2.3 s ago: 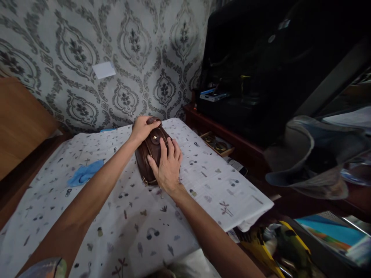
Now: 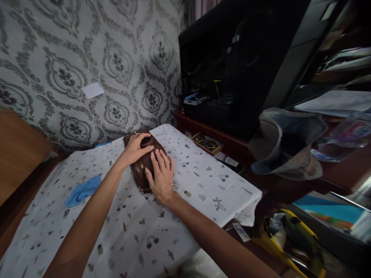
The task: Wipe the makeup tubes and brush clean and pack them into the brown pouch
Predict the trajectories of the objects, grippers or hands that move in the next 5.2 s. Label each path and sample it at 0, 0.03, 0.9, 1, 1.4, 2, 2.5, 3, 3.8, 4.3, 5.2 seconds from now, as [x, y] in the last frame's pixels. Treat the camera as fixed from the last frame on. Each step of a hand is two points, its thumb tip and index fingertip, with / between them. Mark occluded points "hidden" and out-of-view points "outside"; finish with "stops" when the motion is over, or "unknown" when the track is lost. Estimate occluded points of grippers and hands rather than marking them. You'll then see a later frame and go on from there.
left hand: [152, 146]/[152, 136] [152, 145]/[152, 136] [152, 146]/[152, 137] [153, 147]/[151, 138] [152, 148]/[151, 139] [151, 149]/[151, 140] [151, 148]/[151, 140] [152, 149]/[153, 140] [146, 132]/[147, 140] [145, 133]/[147, 142] [132, 147]/[128, 154]
right hand: [149, 167]/[150, 153] [149, 166]/[150, 153] [159, 157]/[159, 150] [160, 158]/[157, 150] [159, 158]/[156, 151] [150, 159]/[151, 154] [152, 162]/[154, 151] [154, 155]/[153, 148] [155, 159]/[155, 148] [153, 161]/[150, 151] [147, 165]/[152, 150]

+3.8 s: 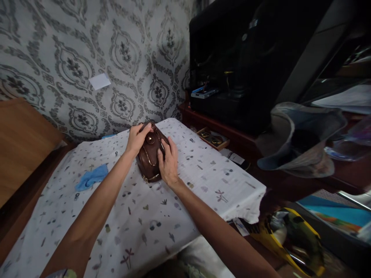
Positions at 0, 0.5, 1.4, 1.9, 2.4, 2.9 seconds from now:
left hand: [152, 123]/[152, 132] [151, 123]/[152, 132] [138, 137]/[134, 144] [155, 135]/[156, 132] [162, 134]/[159, 143] [141, 138]/[139, 143]
right hand: [160, 150]/[160, 139] [158, 152]/[155, 142] [152, 155]/[157, 141] [161, 150]/[172, 140] [160, 150]/[171, 141] [148, 157]/[168, 138]

